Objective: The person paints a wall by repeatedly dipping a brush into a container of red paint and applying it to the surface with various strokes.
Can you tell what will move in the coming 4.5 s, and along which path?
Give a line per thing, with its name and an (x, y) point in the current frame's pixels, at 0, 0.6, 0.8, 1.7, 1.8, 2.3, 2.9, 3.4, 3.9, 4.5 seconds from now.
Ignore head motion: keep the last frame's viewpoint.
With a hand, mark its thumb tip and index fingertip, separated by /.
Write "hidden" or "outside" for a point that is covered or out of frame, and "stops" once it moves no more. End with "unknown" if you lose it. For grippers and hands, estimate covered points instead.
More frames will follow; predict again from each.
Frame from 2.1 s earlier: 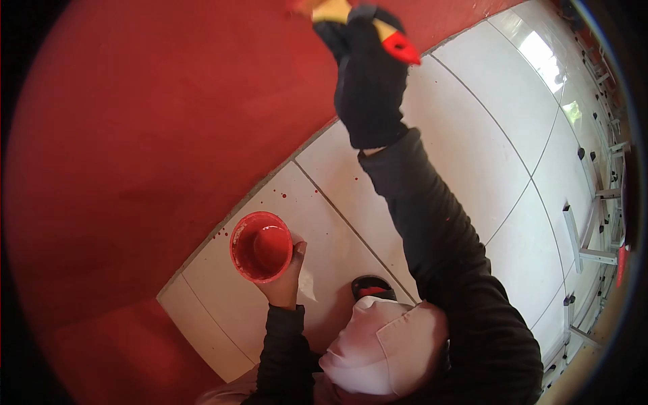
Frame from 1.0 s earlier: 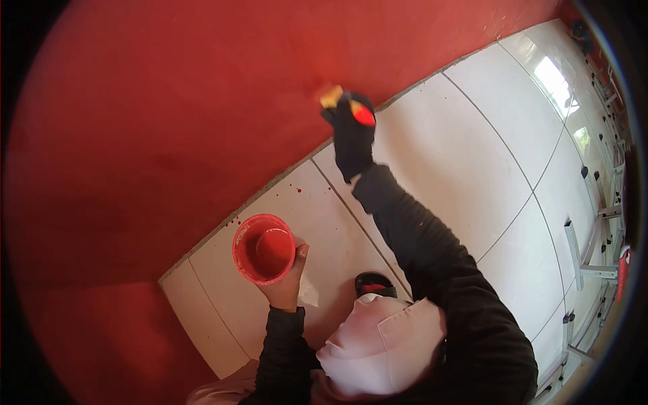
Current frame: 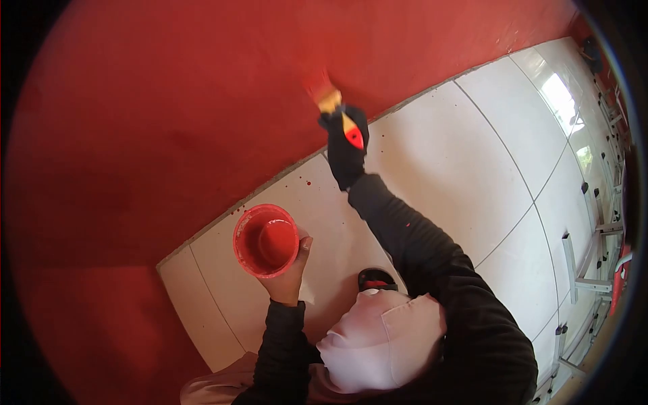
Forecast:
paintbrush with red-tipped wooden handle: (335, 107) (324, 118) (325, 109) (282, 100) (299, 129) (295, 108) (284, 98) (268, 125) (281, 181) (263, 197)
red plastic paint cup: (266, 241) (260, 243) (261, 243) (252, 247) (250, 248) (248, 245) (256, 243) (257, 241) (242, 250) (229, 252)
left hand: (306, 236)/(284, 229) (302, 235)/(281, 232) (301, 235)/(283, 235) (293, 242)/(257, 232) (291, 243)/(255, 233) (288, 243)/(247, 230) (295, 244)/(248, 229) (293, 243)/(249, 227) (274, 244)/(235, 239) (254, 247)/(220, 244)
right hand: (336, 114)/(337, 111) (320, 127)/(325, 123) (320, 114)/(325, 113) (282, 116)/(290, 112) (297, 141)/(302, 137) (310, 136)/(300, 129) (295, 120)/(277, 111) (279, 133)/(260, 117) (287, 188)/(273, 178) (272, 207)/(260, 203)

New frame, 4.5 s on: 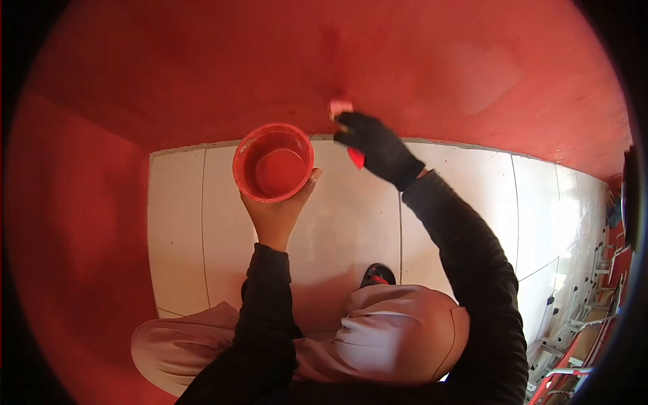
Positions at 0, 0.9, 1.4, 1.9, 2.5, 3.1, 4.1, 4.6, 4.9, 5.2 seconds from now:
paintbrush with red-tipped wooden handle: (345, 128) (374, 40) (429, 15) (481, 8) (437, 123) (531, 136) (494, 126) (442, 125) (460, 108) (471, 110)
red plastic paint cup: (273, 163) (251, 156) (258, 152) (269, 157) (317, 162) (364, 174) (389, 170) (385, 169) (379, 163) (376, 155)
left hand: (316, 176)/(266, 146) (287, 163)/(254, 143) (299, 161)/(260, 137) (308, 170)/(264, 137) (352, 180)/(305, 136) (392, 198)/(363, 147) (422, 198)/(380, 131) (418, 198)/(376, 130) (411, 191)/(367, 128) (412, 181)/(362, 120)
right hand: (348, 144)/(338, 131) (377, 61)/(357, 43) (419, 30)/(410, 6) (474, 27)/(476, 1) (432, 129)/(431, 116) (534, 139)/(528, 123) (489, 122)/(496, 95) (434, 117)/(442, 96) (465, 88)/(465, 77) (504, 84)/(490, 76)

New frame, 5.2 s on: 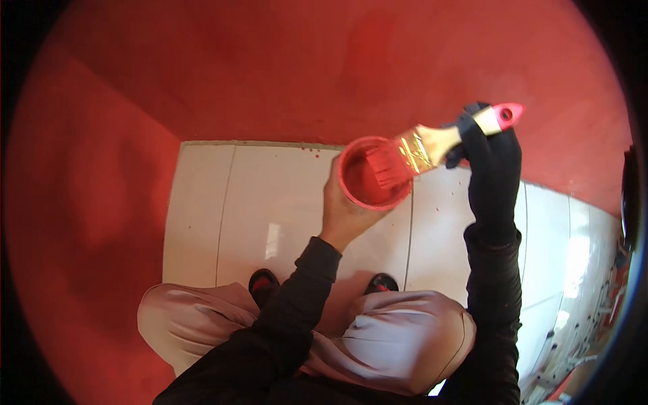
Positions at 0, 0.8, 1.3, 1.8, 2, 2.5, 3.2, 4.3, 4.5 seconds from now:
paintbrush with red-tipped wooden handle: (441, 143) (418, 134) (391, 144) (355, 140) (338, 48) (270, 78) (260, 115) (290, 132) (303, 41)
red plastic paint cup: (375, 174) (361, 169) (304, 189) (271, 185) (252, 144) (220, 164) (174, 183) stops
left hand: (402, 196)/(366, 147) (394, 192)/(343, 144) (342, 219)/(281, 162) (304, 208)/(248, 167) (281, 166)/(234, 131) (248, 175)/(202, 155) (207, 190)/(154, 173) stops
right hand: (467, 122)/(462, 115) (451, 111)/(437, 113) (411, 164)/(414, 121) (364, 171)/(379, 129) (354, 66)/(359, 49) (275, 85)/(270, 74) (260, 124)/(253, 116) (291, 143)/(290, 135) (309, 50)/(305, 42)

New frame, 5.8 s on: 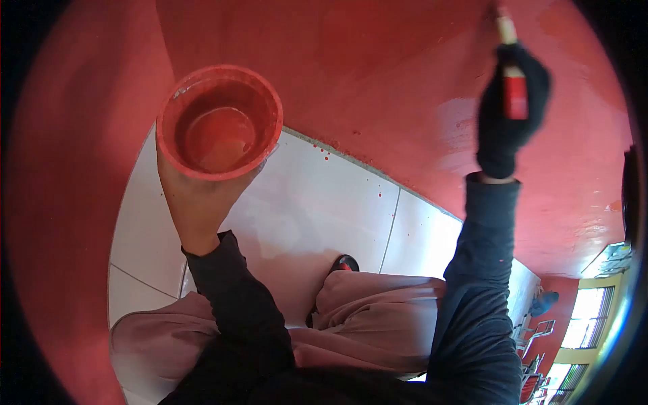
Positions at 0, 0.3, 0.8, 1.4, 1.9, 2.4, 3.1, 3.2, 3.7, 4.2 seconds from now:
paintbrush with red-tipped wooden handle: (509, 56) (365, 112) (342, 91) (445, 14) outside (287, 49) (288, 72) (324, 18) outside (308, 79)
red plastic paint cup: (220, 124) (215, 123) (208, 126) (205, 124) (195, 128) (143, 140) (156, 137) (165, 133) (175, 126) (182, 126)
left hand: (267, 151)/(205, 96) (258, 149)/(201, 99) (251, 156)/(186, 98) (252, 153)/(179, 94) (246, 161)/(165, 97) (193, 161)/(118, 114) (201, 159)/(134, 115) (209, 155)/(141, 111) (217, 149)/(151, 103) (223, 150)/(159, 104)
right hand: (503, 62)/(509, 47) (365, 121)/(364, 107) (340, 108)/(338, 93) (449, 31)/(441, 15) outside (287, 58)/(280, 47) (288, 87)/(284, 74) (312, 38)/(306, 22) outside (310, 84)/(305, 77)

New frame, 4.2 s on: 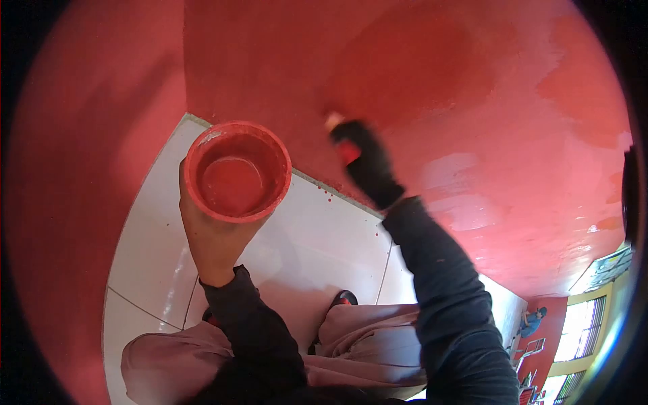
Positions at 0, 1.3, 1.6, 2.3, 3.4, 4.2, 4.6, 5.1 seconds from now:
paintbrush with red-tipped wooden handle: (339, 135) (496, 158) (430, 175) (364, 169) (267, 152) (286, 140) (280, 89) (283, 39)
red plastic paint cup: (238, 172) (275, 180) (289, 181) (279, 188) (248, 179) (219, 163) (206, 156) (178, 164)
left hand: (275, 199)/(215, 145) (310, 206)/(266, 154) (323, 212)/(274, 151) (306, 214)/(263, 166) (272, 198)/(231, 158) unknown
right hand: (341, 140)/(336, 133) (495, 165)/(497, 160) (423, 181)/(431, 168) (365, 187)/(356, 176) (262, 149)/(271, 144) (311, 126)/(299, 122) (289, 93)/(293, 86) (276, 43)/(283, 36)

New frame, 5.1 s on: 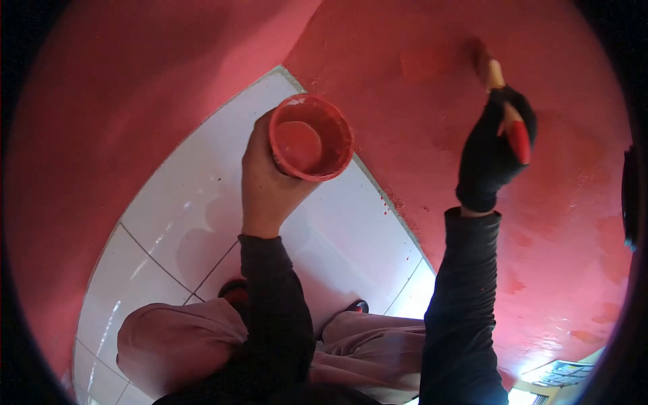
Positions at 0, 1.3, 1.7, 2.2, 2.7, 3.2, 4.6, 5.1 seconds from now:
paintbrush with red-tipped wooden handle: (502, 97) (368, 75) hidden hidden (494, 8) (361, 117) (510, 37) outside
red plastic paint cup: (311, 138) (253, 150) (275, 150) (282, 143) (286, 146) (286, 150) (285, 151) (284, 135)
left hand: (336, 166)/(292, 110) (286, 178)/(219, 117) (307, 181)/(239, 113) (316, 176)/(251, 104) (321, 179)/(256, 105) (312, 178)/(249, 111) (312, 178)/(252, 112) (311, 161)/(253, 99)
right hand: (495, 95)/(502, 94) (359, 84)/(352, 76) unknown

